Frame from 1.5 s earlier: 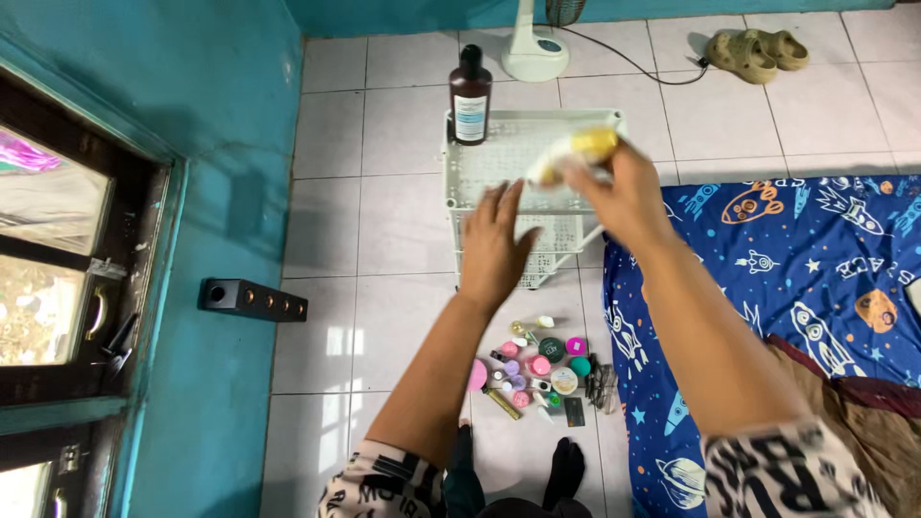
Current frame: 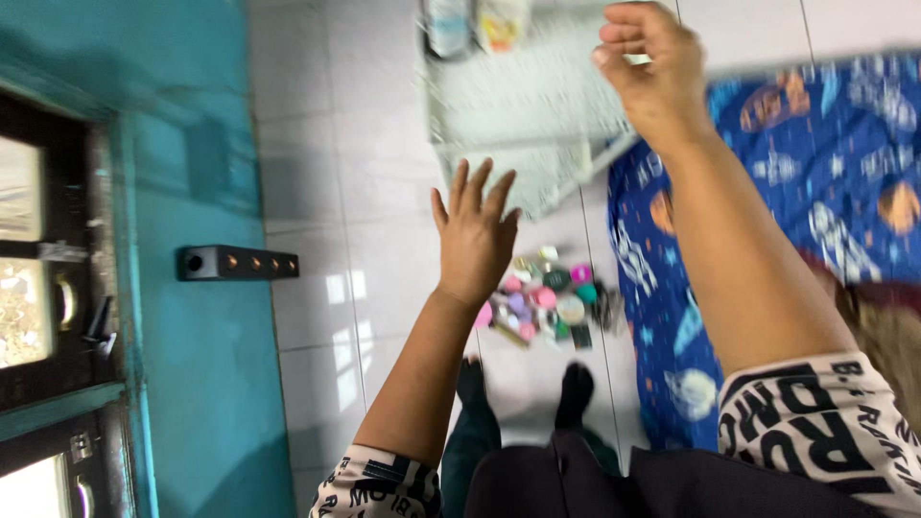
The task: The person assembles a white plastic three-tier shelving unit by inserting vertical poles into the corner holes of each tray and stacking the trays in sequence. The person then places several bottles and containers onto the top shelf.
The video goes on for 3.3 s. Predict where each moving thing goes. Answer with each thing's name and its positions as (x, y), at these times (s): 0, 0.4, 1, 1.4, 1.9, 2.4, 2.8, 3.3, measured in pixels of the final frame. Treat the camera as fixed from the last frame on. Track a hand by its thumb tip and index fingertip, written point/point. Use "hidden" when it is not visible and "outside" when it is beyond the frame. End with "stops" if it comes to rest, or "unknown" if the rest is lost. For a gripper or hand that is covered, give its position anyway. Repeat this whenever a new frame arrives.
pink bottle with pink cap: (543, 299) (543, 299) (545, 313) (553, 321) (553, 282) (474, 145) (449, 141) (446, 145)
left hand: (516, 219)/(511, 179) (552, 301)/(554, 277) (536, 326)/(538, 306) (538, 330)/(541, 303) (535, 283)/(517, 242) (479, 250)/(462, 212) (478, 250)/(465, 218) (483, 264)/(472, 234)
right hand: (597, 62)/(612, 24) (645, 263)/(644, 257) (543, 330)/(541, 310) (564, 333)/(559, 317) (532, 310)/(574, 247) (462, 169)/(480, 131) (448, 142)/(459, 129) (488, 179)/(498, 161)

